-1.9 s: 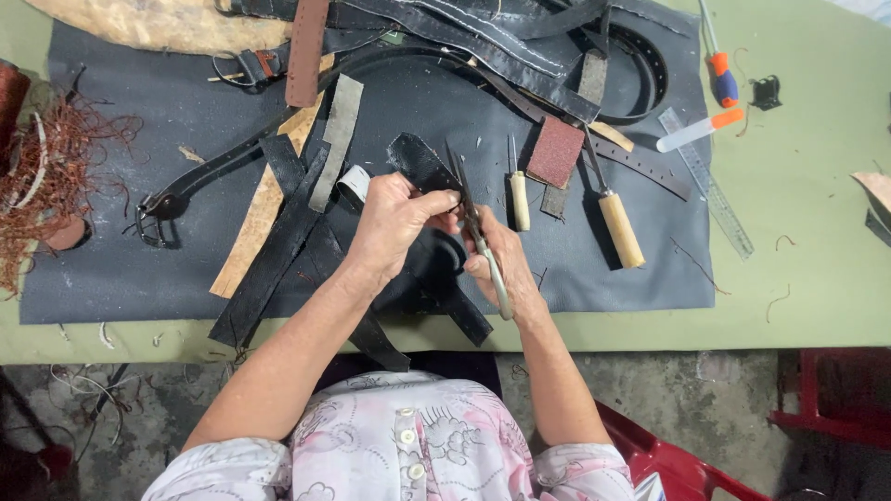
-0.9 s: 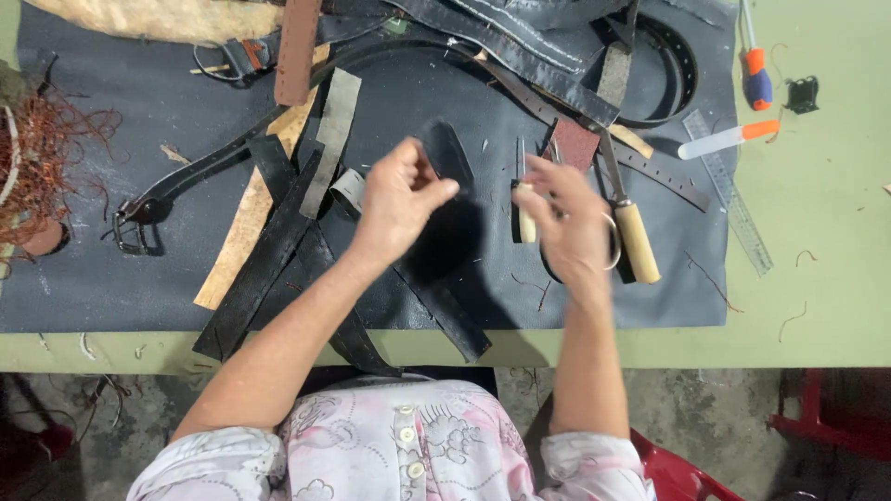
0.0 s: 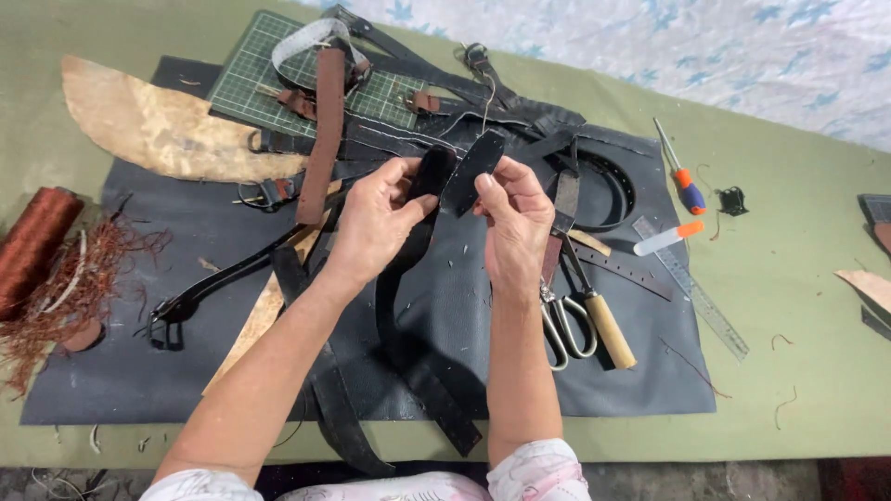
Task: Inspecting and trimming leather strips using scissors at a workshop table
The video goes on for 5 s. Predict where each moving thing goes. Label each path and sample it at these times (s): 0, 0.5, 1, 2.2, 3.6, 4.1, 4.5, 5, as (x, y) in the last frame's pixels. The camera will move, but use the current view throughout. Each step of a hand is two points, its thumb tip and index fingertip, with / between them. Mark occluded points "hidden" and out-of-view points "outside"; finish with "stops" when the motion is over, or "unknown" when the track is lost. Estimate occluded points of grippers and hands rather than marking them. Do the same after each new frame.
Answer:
small oval black leather piece: (473, 171) (482, 170) (481, 171) (436, 184) (453, 193) stops
long black leather strip with pale underside: (388, 299) (400, 311) (406, 307) (388, 294) (380, 292) (377, 288) (378, 285) (379, 280)
left hand: (434, 200)/(432, 173) (452, 200)/(468, 189) (440, 205)/(459, 190) (436, 195)/(441, 179) (437, 212)/(434, 177) (435, 211)/(437, 199) (438, 210)/(437, 196) (433, 199)/(429, 190)
right hand: (480, 177)/(490, 161) (500, 171)/(498, 172) (496, 171)/(497, 171) (441, 189)/(447, 167) (465, 182)/(462, 176) (466, 186)/(464, 180) (460, 191)/(464, 179) (467, 181)/(449, 178)

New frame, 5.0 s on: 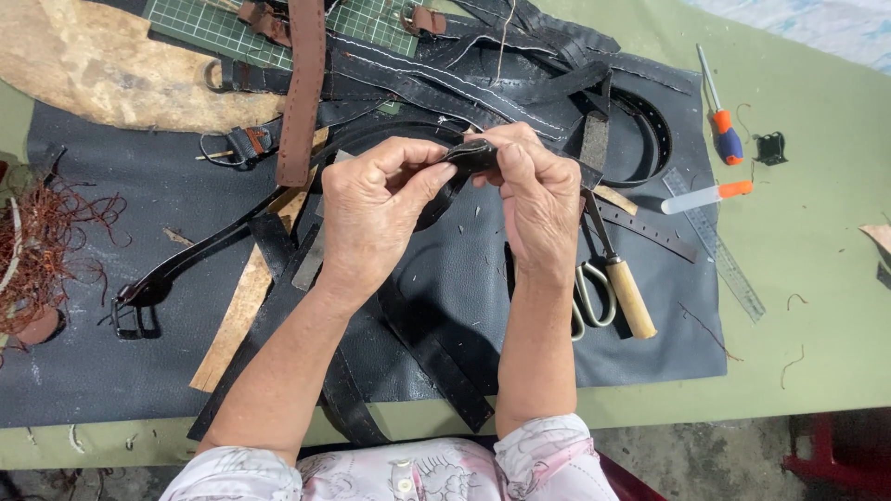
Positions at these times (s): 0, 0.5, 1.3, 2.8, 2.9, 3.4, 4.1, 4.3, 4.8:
small oval black leather piece: (472, 154) (478, 161) (462, 141) (414, 126) (416, 126) (414, 128) (462, 130) stops
long black leather strip with pale underside: (394, 303) (392, 302) (384, 291) (381, 275) (381, 276) (379, 277) (369, 316) (377, 314) (398, 315)
left hand: (452, 167)/(448, 156) (458, 181)/(457, 162) (446, 155)/(436, 155) (392, 113)/(394, 118) (393, 114)/(396, 119) (397, 117)/(396, 123) (436, 150)/(432, 150) (437, 150)/(437, 155) (449, 156)/(440, 140)
right hand: (500, 145)/(474, 138) (501, 149)/(487, 150) (469, 140)/(464, 150) (433, 156)/(430, 163) (433, 157)/(430, 162) (434, 154)/(430, 165) (464, 141)/(476, 156) (464, 141)/(472, 155) (484, 134)/(489, 136)

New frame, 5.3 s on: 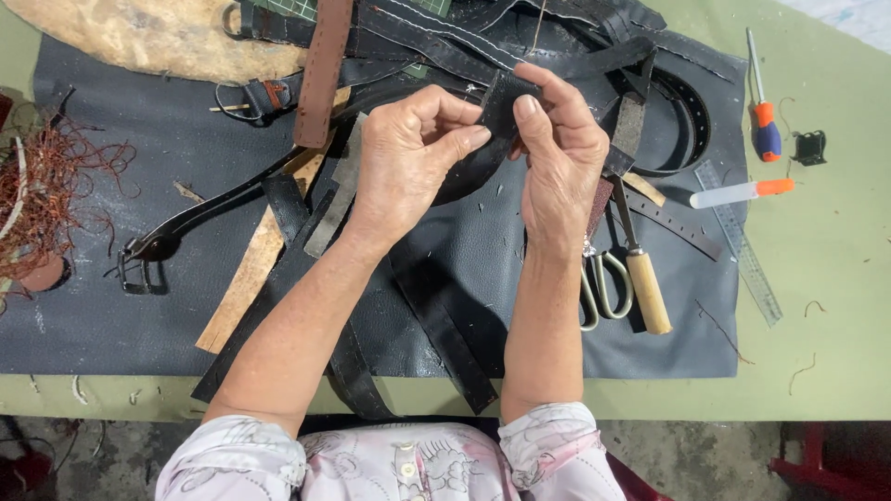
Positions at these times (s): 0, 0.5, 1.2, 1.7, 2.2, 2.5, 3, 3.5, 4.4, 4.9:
small oval black leather piece: (508, 103) (507, 108) (484, 172) (472, 190) (463, 200) (464, 200) (460, 206) (459, 210) (448, 183) (448, 184)
long black leather strip with pale underside: (415, 278) (417, 288) (399, 251) (397, 260) (399, 262) (400, 265) (400, 269) (397, 271) (414, 297) (418, 302)
black belt with metal buckle: (267, 174) (267, 174) (267, 174) (291, 132) (322, 145) (330, 171) (355, 208) (301, 135) (257, 163) (257, 163)
left hand: (491, 135)/(479, 121) (493, 129)/(481, 137) (186, 251)/(141, 215) (253, 244)/(262, 217) (302, 249)/(310, 221) (322, 271)/(327, 237) (296, 287)/(328, 244) (254, 215)/(268, 195) (446, 187)/(441, 185) (442, 189)/(438, 193)
right hand: (523, 99)/(520, 72) (523, 101)/(524, 83) (485, 171)/(488, 187) (470, 188)/(489, 210) (459, 198)/(460, 205) (459, 200)/(471, 217) (456, 204)/(454, 203) (454, 211)/(455, 209) (452, 187)/(450, 193) (452, 190)/(451, 197)

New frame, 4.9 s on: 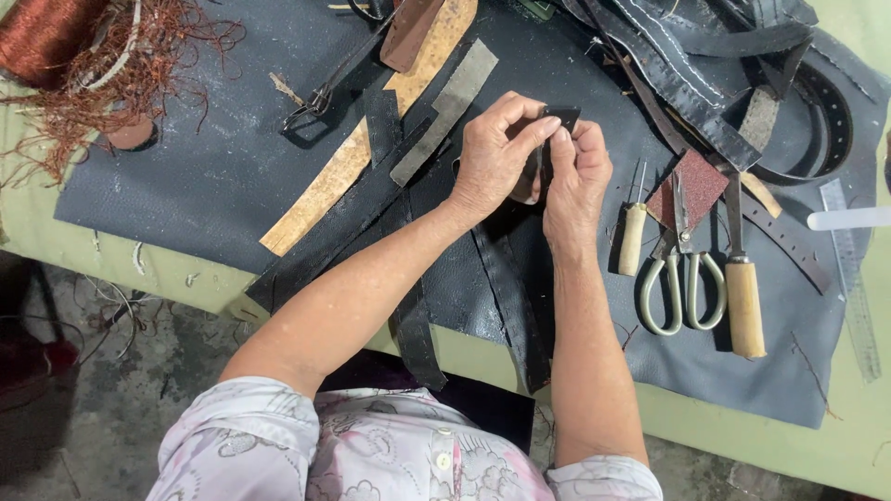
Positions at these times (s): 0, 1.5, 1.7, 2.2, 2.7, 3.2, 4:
small oval black leather piece: (560, 118) (545, 112) stops
long black leather strip with pale underside: (491, 248) (494, 255) (493, 255) (490, 254) (500, 250) (519, 251) (526, 251)
black belt with metal buckle: (362, 53) outside outside (422, 9) (346, 61) (360, 20) (360, 20)
left hand: (553, 121)/(546, 127) (543, 112)/(538, 119) (544, 114)/(538, 121) (540, 109)/(533, 117) (534, 116)/(521, 103) (540, 105)/(542, 109) (544, 95)/(544, 92)
right hand: (560, 128)/(556, 137) (369, 56)/(307, 22) (376, 74)/(319, 18) (340, 28)/(287, 9) (370, 74)/(329, 25) (565, 125)/(566, 106) (546, 141)/(543, 146)

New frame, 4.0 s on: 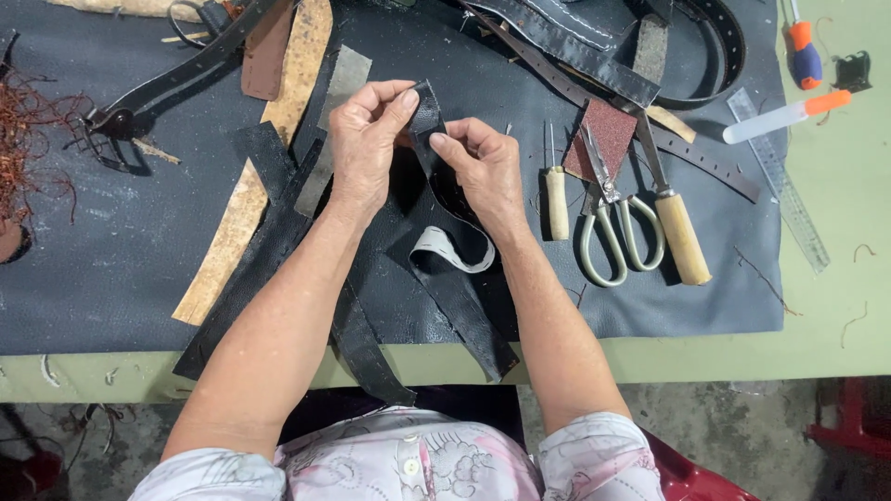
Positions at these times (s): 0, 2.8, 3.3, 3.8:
small oval black leather piece: (423, 109) (419, 96) (424, 89) (407, 85)
left hand: (416, 93)/(417, 88) (418, 109)/(414, 113) (418, 107)/(408, 122) (405, 99)/(409, 96)
right hand: (434, 137)/(434, 142) (687, 474)/(650, 456) unknown

